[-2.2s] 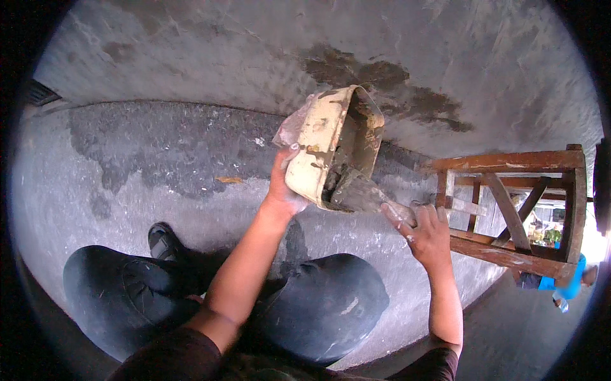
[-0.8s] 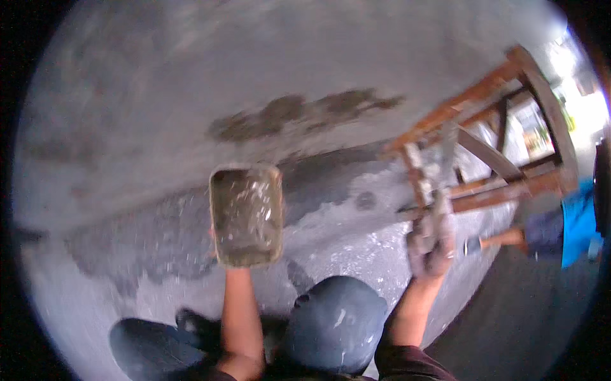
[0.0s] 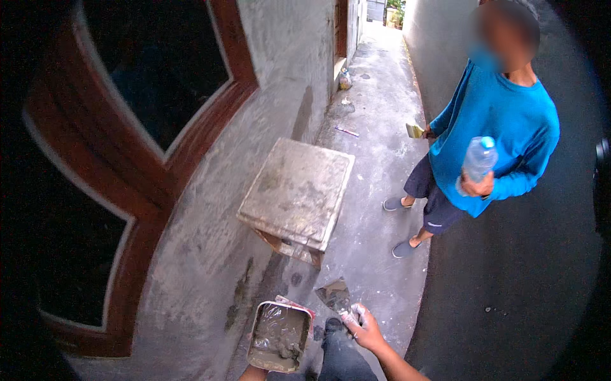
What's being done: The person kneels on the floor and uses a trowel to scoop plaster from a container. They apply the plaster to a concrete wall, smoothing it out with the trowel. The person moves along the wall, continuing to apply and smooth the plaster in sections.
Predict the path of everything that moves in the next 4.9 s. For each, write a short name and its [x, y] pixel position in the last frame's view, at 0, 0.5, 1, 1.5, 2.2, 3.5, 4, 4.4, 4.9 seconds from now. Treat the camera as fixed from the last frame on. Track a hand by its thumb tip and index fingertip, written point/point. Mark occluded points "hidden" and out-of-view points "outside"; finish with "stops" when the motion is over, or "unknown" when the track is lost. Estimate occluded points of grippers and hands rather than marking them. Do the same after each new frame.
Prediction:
metal trowel (putty knife): [342, 306] [405, 223] [475, 187] [481, 120] [436, 82] [366, 25] [359, 28] stops
right hand: [344, 317]/[349, 318] [408, 235]/[414, 240] [474, 194]/[473, 198] [483, 124]/[482, 127] [438, 84]/[438, 86] [371, 23]/[368, 23] [363, 27]/[360, 27] [365, 30]/[362, 31] [368, 30]/[365, 32]

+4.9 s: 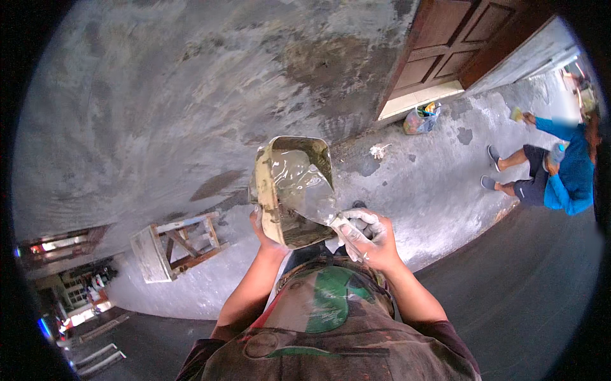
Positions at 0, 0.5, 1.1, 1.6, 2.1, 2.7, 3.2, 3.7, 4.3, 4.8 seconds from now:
cream rectangular plastic plaster container: [295, 190] [273, 208] [230, 192] [228, 187] [229, 192] [234, 197] [232, 196] [222, 202] [217, 203] [211, 205]
metal trowel (putty knife): [327, 211] [352, 139] [348, 119] [335, 105] [348, 122] [345, 118] [345, 124] [341, 105] [354, 110] [348, 130]
left hand: [253, 207]/[278, 186] [251, 193]/[279, 184] [206, 175]/[229, 173] [214, 173]/[235, 174] [219, 175]/[238, 176] [225, 186]/[241, 188] [236, 208]/[242, 211] [227, 223]/[229, 225] [222, 231]/[222, 233] [210, 244]/[209, 245]
right hand: [343, 231]/[341, 218] [354, 153]/[356, 150] [352, 121]/[351, 123] [323, 114]/[330, 112] [349, 127]/[349, 127] [349, 127]/[351, 121] [344, 129]/[346, 129] [342, 119]/[343, 117] [356, 115]/[362, 117] [347, 135]/[356, 136]

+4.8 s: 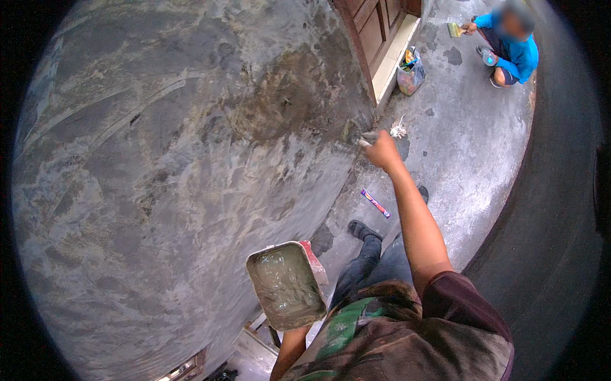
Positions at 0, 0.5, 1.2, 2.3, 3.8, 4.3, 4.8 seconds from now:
cream rectangular plastic plaster container: [286, 286] [286, 289] [281, 292] [298, 275] [327, 360] [344, 360] [376, 310]
metal trowel (putty knife): [359, 138] [343, 145] [352, 145] [337, 167] [356, 143] [331, 161] [465, 186]
left hand: [306, 320]/[307, 321] [306, 325]/[304, 326] [307, 311]/[305, 309] [277, 271]/[303, 244] [332, 361]/[333, 345] [352, 362]/[349, 348] [378, 315]/[390, 293]
right hand: [362, 144]/[370, 138] [347, 153]/[355, 145] [358, 154]/[360, 146] [364, 185]/[352, 158] [341, 135]/[345, 142] [315, 153]/[321, 161] [475, 198]/[470, 198]

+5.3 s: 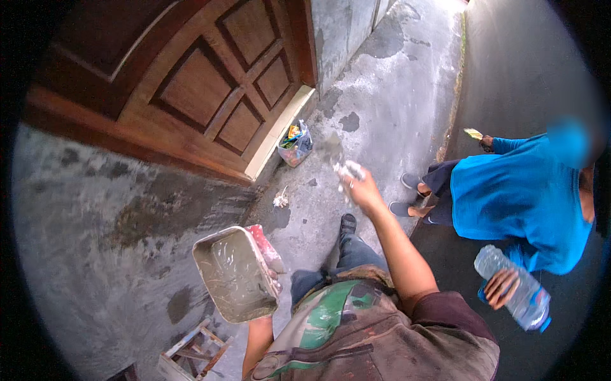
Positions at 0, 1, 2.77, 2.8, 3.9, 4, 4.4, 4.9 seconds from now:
cream rectangular plastic plaster container: [236, 274] [277, 71] [380, 35] [381, 38] [334, 118] [333, 120] [334, 130] [341, 136]
metal trowel (putty knife): [339, 162] [346, 39] [392, 16] [393, 19] [339, 72] [334, 75] [337, 91] [329, 87]
left hand: [237, 282]/[251, 264] [268, 75]/[280, 70] [380, 47]/[374, 41] [380, 50]/[374, 43] [349, 130]/[334, 123] [346, 130]/[333, 122] [343, 134]/[336, 132] [350, 139]/[342, 136]
right hand: [341, 173]/[342, 166] [352, 45]/[349, 46] [392, 8]/[383, 13] [394, 10]/[384, 15] [345, 71]/[345, 74] [340, 75]/[339, 76] [342, 89]/[340, 92] [338, 91]/[334, 90]

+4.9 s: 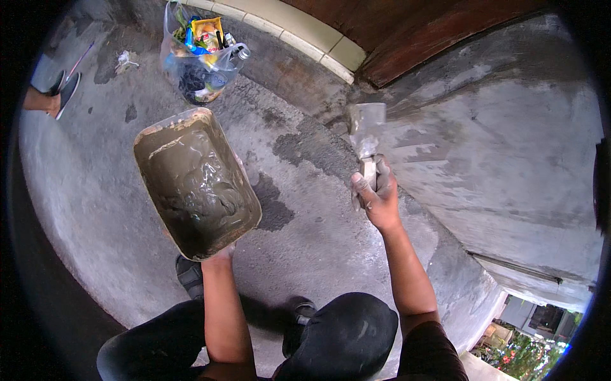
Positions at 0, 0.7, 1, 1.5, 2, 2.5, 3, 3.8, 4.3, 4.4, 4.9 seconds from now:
cream rectangular plastic plaster container: [197, 184] [211, 187] [208, 186] [213, 185] [200, 185] [205, 183] [210, 184] [223, 179] [224, 184] stops
metal trowel (putty knife): [368, 145] [380, 112] [379, 111] [385, 111] [350, 109] [365, 112] [383, 115] [409, 131] [397, 154] [376, 143] [384, 114]
left hand: [184, 211]/[200, 187] [184, 216]/[208, 188] [172, 218]/[198, 186] [180, 214]/[198, 188] [169, 216]/[184, 187] [170, 216]/[187, 184] [176, 215]/[191, 186] [185, 211]/[203, 183] [190, 214]/[207, 189] [191, 215]/[208, 190] [186, 214]/[202, 191]
right hand: [354, 175]/[360, 165] [406, 144]/[387, 115] [410, 141]/[385, 111] [406, 147]/[388, 117] [354, 149]/[349, 115] [363, 144]/[367, 144] [397, 153]/[386, 122] [424, 167]/[411, 135] [406, 190]/[396, 154] [388, 184]/[378, 149] [403, 148]/[387, 121]

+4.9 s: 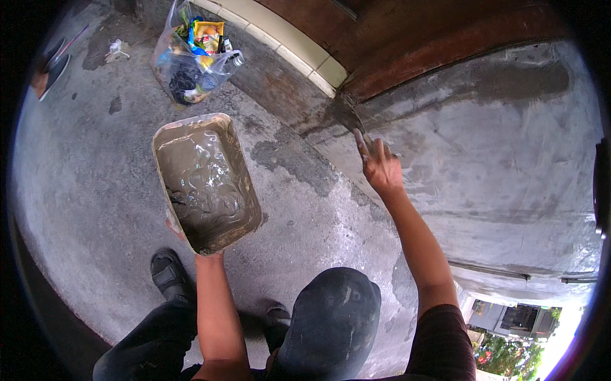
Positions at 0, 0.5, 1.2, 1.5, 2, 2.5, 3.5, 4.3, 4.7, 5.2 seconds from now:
cream rectangular plastic plaster container: [206, 184] [217, 186] [211, 185] [214, 186] [230, 183] [236, 175] [248, 174] [222, 185] [232, 185] [213, 187]
metal trowel (putty knife): [355, 127] [349, 127] [364, 134] [355, 132] [352, 177] [285, 199] [264, 217] [273, 196] [244, 236] [236, 246]
left hand: [169, 211]/[186, 189] [176, 213]/[194, 191] [171, 213]/[187, 190] [173, 215]/[190, 191] [184, 213]/[201, 189] [180, 208]/[203, 176] [190, 203]/[214, 178] [179, 227]/[199, 193] [186, 225]/[202, 194] [171, 245]/[189, 197]
right hand: [370, 157]/[358, 133] [360, 158]/[350, 133] [376, 163]/[366, 138] [363, 167]/[356, 143] [357, 205]/[364, 178] [321, 220]/[301, 192] [309, 236]/[275, 211] [304, 217]/[291, 191] [289, 249]/[257, 223] [262, 270]/[249, 244]

